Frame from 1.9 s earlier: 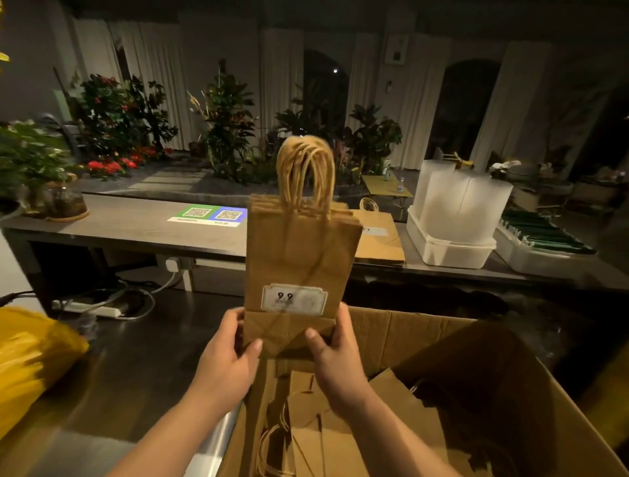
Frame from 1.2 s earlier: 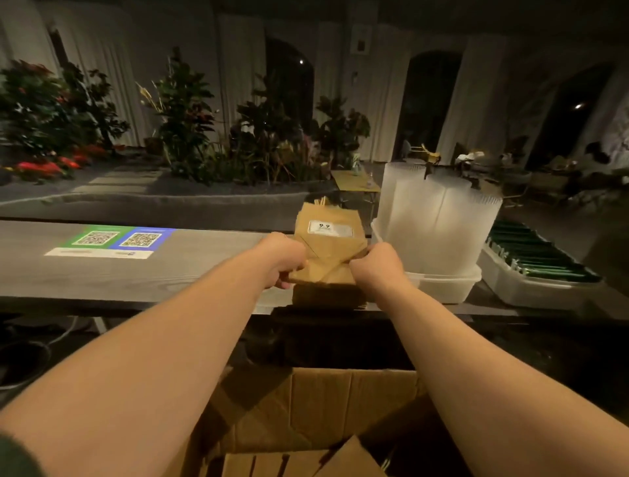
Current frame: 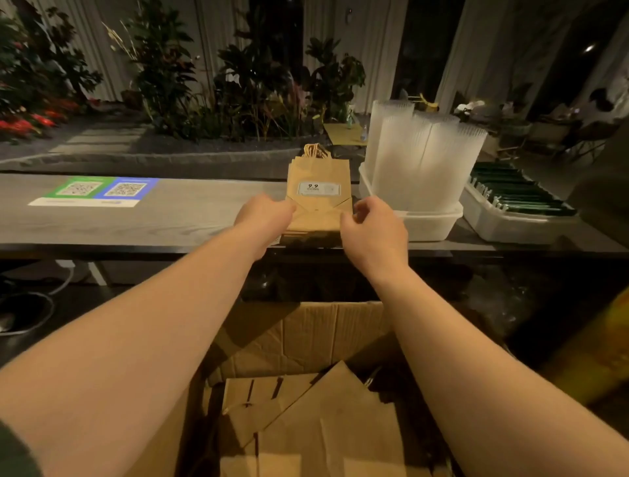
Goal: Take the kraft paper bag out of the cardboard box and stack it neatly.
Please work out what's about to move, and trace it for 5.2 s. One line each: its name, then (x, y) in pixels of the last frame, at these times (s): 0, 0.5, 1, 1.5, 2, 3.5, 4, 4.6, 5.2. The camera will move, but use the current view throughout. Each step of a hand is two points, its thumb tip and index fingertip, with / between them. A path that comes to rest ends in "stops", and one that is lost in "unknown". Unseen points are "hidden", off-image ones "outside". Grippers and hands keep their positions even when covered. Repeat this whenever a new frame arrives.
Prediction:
stack of wide kraft paper bags: (334, 418) outside outside (290, 419) (256, 380) (249, 404) (240, 388) (226, 398) (241, 389)
kraft paper bag: hidden hidden hidden hidden hidden hidden outside outside (326, 434)
left hand: (291, 200)/(282, 204) (255, 388)/(259, 386) (245, 390)/(263, 399) (233, 410)/(241, 378) (224, 386)/(221, 364) (214, 387)/(221, 360) (203, 388)/(190, 340) (200, 388)/(173, 336) (224, 415)/(247, 380)
right hand: (344, 210)/(350, 204) (348, 464)/(341, 410) (386, 423)/(386, 453) (365, 357)/(381, 325) (397, 456)/(406, 433) (378, 440)/(385, 425) (372, 451)/(379, 431) outside/(326, 461) (314, 343)/(306, 344)

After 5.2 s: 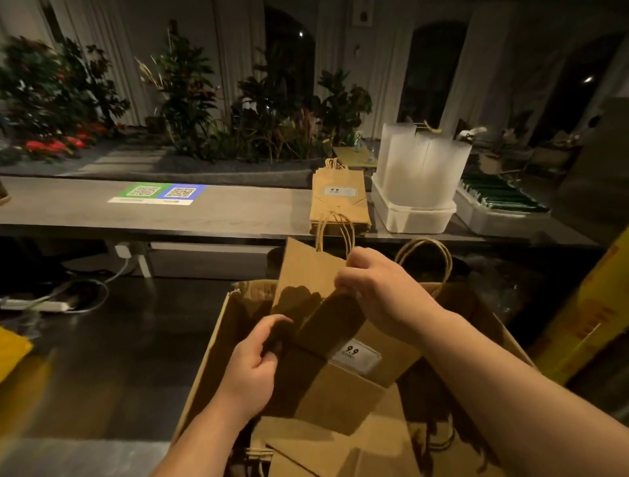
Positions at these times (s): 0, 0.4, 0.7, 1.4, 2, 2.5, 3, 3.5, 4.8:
stack of wide kraft paper bags: (300, 305) (298, 324) (302, 305) (282, 298) (275, 300) (324, 336) (286, 294) (274, 290) (307, 311)
kraft paper bag: (354, 349) (338, 332) (307, 305) (285, 298) hidden hidden hidden hidden hidden
kraft paper bag: hidden hidden (354, 444) (362, 408) (347, 336) (327, 337) (290, 297) (276, 291) hidden
left hand: (276, 345)/(294, 317) (290, 360)/(289, 310) (273, 335)/(271, 293) (260, 333)/(266, 310) (267, 333)/(228, 286) (275, 328)/(289, 311) (262, 327)/(246, 297) (255, 326)/(239, 295) (277, 327)/(261, 299)
right hand: (345, 287)/(339, 288) (317, 262)/(312, 260) (352, 330)/(356, 326) (361, 441)/(357, 428) (396, 301)/(382, 290) (368, 325)/(370, 308) (339, 404)/(347, 357) (365, 460)/(352, 437) (356, 288)/(359, 280)

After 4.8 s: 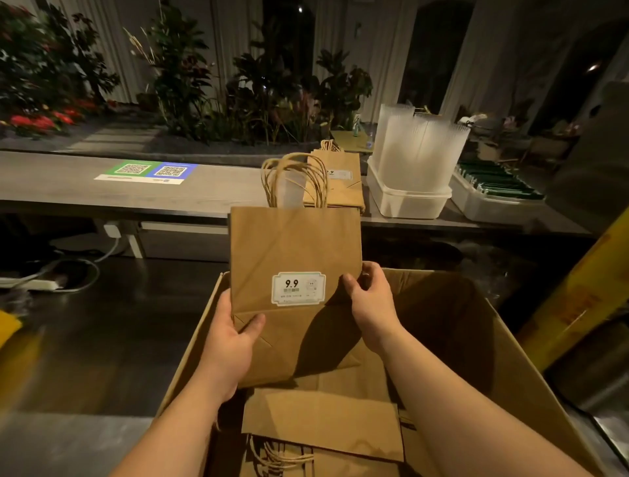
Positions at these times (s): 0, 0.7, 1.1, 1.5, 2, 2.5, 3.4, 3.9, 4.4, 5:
stack of wide kraft paper bags: (297, 293) (259, 270) (287, 283) (287, 305) (273, 286) (252, 274) (288, 307) (333, 354) (337, 344) (235, 244)
kraft paper bag: (324, 413) (314, 393) (326, 338) (316, 315) (269, 289) (251, 274) hidden hidden hidden hidden
kraft paper bag: hidden hidden hidden hidden (312, 399) (304, 391) (338, 326) (335, 354) (339, 347) hidden
left hand: (267, 308)/(250, 280) (241, 301)/(226, 276) (258, 311)/(249, 282) (265, 309)/(271, 297) (254, 305)/(239, 284) (238, 302)/(219, 283) (276, 319)/(257, 289) (295, 358)/(286, 325) (294, 347)/(285, 311) (186, 276)/(153, 231)
right hand: (348, 271)/(350, 263) (335, 440)/(325, 415) (332, 304)/(325, 302) (260, 301)/(252, 289) (325, 305)/(326, 289) (360, 420)/(348, 403) (286, 265)/(277, 255) (288, 297)/(272, 283) (389, 326)/(376, 352) (305, 241)/(318, 210)

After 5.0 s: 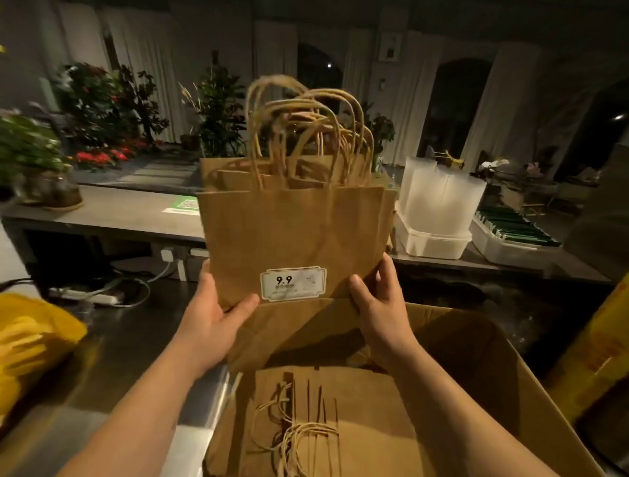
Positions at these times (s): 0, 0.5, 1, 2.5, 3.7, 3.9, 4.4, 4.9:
stack of wide kraft paper bags: (295, 270) (246, 288) (245, 290) (253, 299) (256, 233) (270, 172) (285, 216) (288, 217)
left hand: (259, 293)/(235, 257) (207, 314)/(185, 276) (217, 318)/(185, 278) (223, 322)/(194, 296) (218, 285)/(204, 263) (232, 215)/(218, 202) (254, 232)/(247, 227) (256, 219)/(236, 216)
right hand: (350, 271)/(360, 247) (296, 307)/(306, 281) (296, 294)/(311, 267) (295, 334)/(307, 304) (299, 282)/(299, 269) (303, 226)/(309, 213) (301, 235)/(312, 234) (299, 247)/(314, 231)

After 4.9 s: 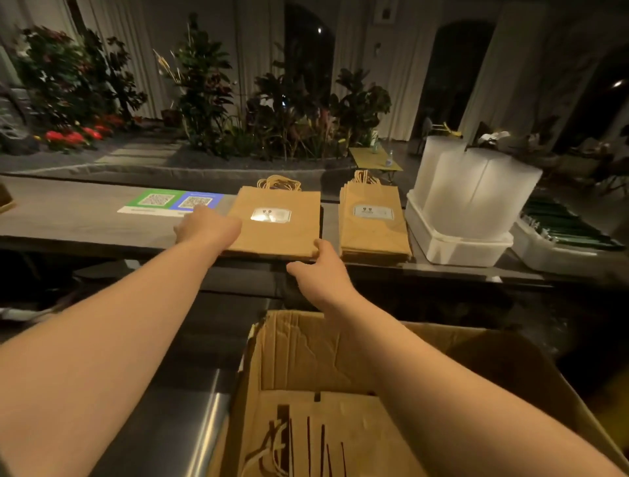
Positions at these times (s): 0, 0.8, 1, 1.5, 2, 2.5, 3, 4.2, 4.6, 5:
stack of wide kraft paper bags: (273, 222) (281, 237) stops
stack of wide kraft paper bags: (354, 438) outside outside (369, 444) (337, 399) (294, 383) (330, 401) (394, 420) (333, 377) (332, 374)
left hand: (231, 224)/(206, 219) (323, 420)/(332, 419) (331, 418)/(337, 416) (379, 434)/(362, 393) (309, 405)/(305, 374) (283, 404)/(254, 369) (312, 416)/(293, 373) (348, 423)/(333, 384) (302, 405)/(285, 367) (299, 408)/(290, 378)
right hand: (290, 264)/(309, 239) outside/(423, 421) (446, 445)/(431, 419) outside/(353, 443) outside/(427, 439) (455, 440)/(448, 412) (406, 426)/(398, 430) (433, 392)/(434, 372) (439, 459)/(443, 415) (459, 463)/(451, 418)

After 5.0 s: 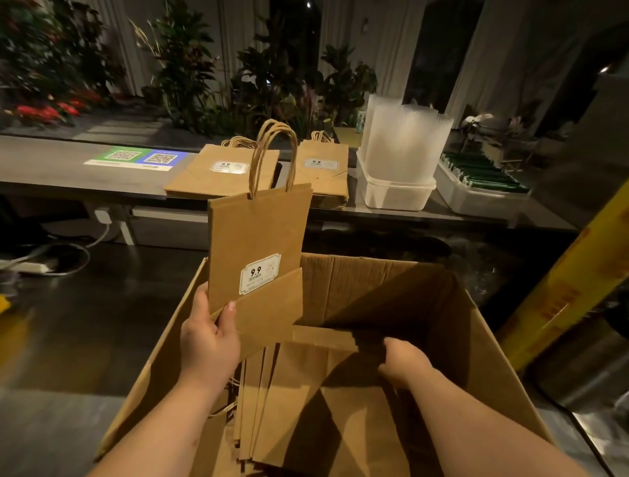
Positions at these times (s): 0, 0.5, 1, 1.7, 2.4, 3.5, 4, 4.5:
stack of wide kraft paper bags: (258, 273) (254, 279) (273, 282) (302, 309) (291, 307) (253, 285) (271, 286) (306, 324)
left hand: (232, 303)/(225, 280) (236, 306)/(201, 259) (247, 313)/(252, 282) (265, 309)/(244, 271) (264, 321)/(279, 303) (238, 312)/(248, 296) (253, 328)/(261, 291) (253, 323)/(259, 277)
right hand: (382, 368)/(382, 338) (372, 311)/(355, 322) (355, 281)/(353, 278) (352, 255)/(365, 246) (351, 246)/(338, 250) (373, 324)/(359, 331) (357, 258)/(350, 258) (354, 264)/(352, 255)

